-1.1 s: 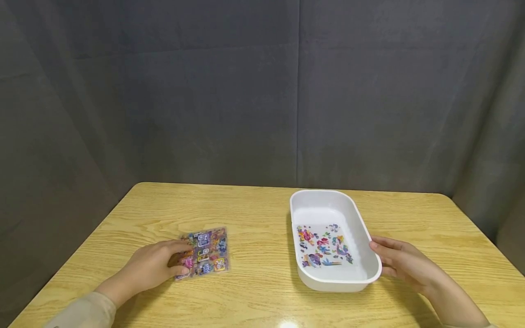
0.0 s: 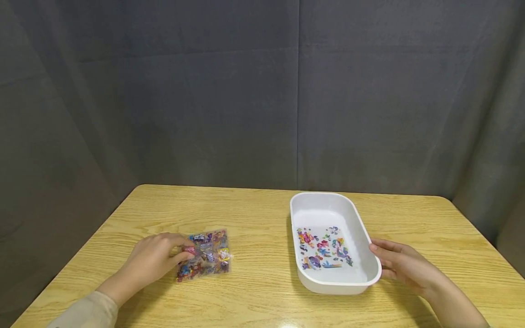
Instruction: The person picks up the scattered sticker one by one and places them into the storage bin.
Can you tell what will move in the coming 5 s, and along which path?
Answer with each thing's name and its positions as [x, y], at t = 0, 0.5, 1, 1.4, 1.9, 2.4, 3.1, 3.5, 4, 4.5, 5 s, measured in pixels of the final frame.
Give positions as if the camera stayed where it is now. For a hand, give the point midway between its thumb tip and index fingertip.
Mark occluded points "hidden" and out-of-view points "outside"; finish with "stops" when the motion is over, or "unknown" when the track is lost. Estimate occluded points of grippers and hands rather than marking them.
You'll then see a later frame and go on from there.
clear sticker sheet with square cartoon stickers: [207, 248] [217, 243] [235, 240] [252, 236] [267, 234] [283, 232] [306, 238] [328, 238] [340, 246] [337, 249] [337, 253]
left hand: [199, 247] [209, 241] [226, 236] [240, 233] [254, 231] [269, 229] [288, 231] [306, 231] [318, 237] [317, 241] [318, 244]

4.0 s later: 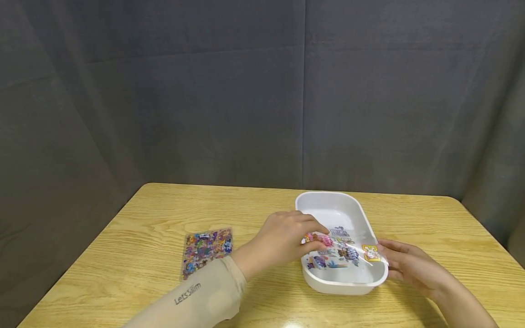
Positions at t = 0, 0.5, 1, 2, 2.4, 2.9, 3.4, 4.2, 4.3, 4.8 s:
clear sticker sheet with square cartoon stickers: [346, 246] [343, 249] [343, 253] [331, 251] stops
left hand: [324, 237] [323, 240] [324, 244] [318, 244] [316, 238] [294, 234] [273, 241] [242, 245] [239, 247] [227, 254]

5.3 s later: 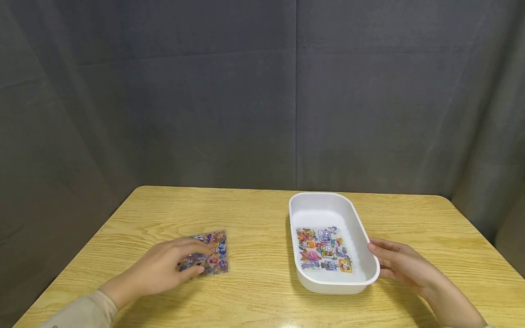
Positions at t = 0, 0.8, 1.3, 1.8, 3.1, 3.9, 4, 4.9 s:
clear sticker sheet with pink and blue ponies: [203, 254] [203, 254] [203, 254] [203, 254] [204, 253] [203, 251] [203, 250] [201, 240]
left hand: [214, 256] [202, 251] [202, 251] [203, 252] [202, 254] [201, 251] [201, 250] [200, 237]

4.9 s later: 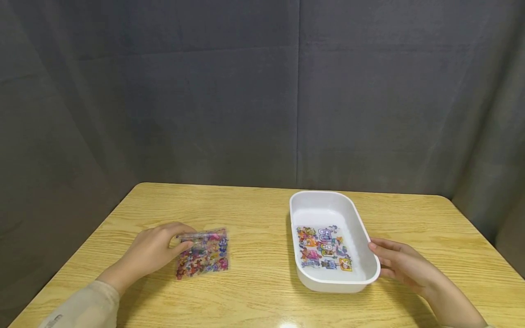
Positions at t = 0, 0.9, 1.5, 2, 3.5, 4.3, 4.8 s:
clear sticker sheet with pink and blue ponies: [202, 238] [222, 231] [249, 223] [269, 218] [330, 232] [343, 242] [340, 249]
left hand: [200, 235] [220, 228] [242, 219] [261, 217] [314, 227] [325, 236] [325, 241]

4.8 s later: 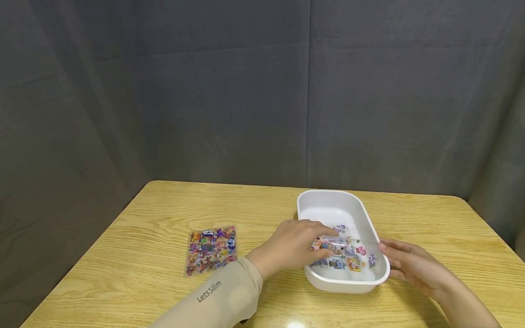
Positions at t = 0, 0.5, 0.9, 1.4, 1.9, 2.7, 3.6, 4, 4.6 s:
clear sticker sheet with pink and blue ponies: [348, 249] [342, 253] [334, 250] stops
left hand: [332, 240] [329, 242] [329, 245] [313, 236] [294, 232] [263, 231] [236, 236] [227, 239] [215, 242]

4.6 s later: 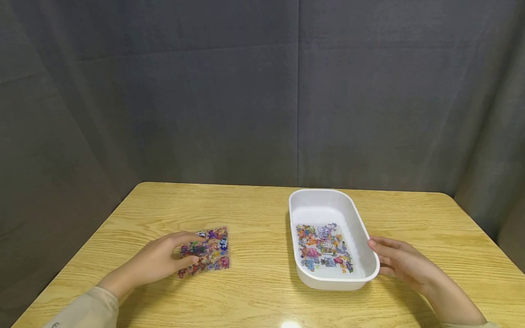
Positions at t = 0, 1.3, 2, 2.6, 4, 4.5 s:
clear sticker sheet with multicolored ponies: [204, 251] [204, 251] [205, 250] [204, 250] [209, 243] [222, 243]
left hand: [207, 243] [202, 247] [201, 250] [201, 250] [208, 239] [221, 239]

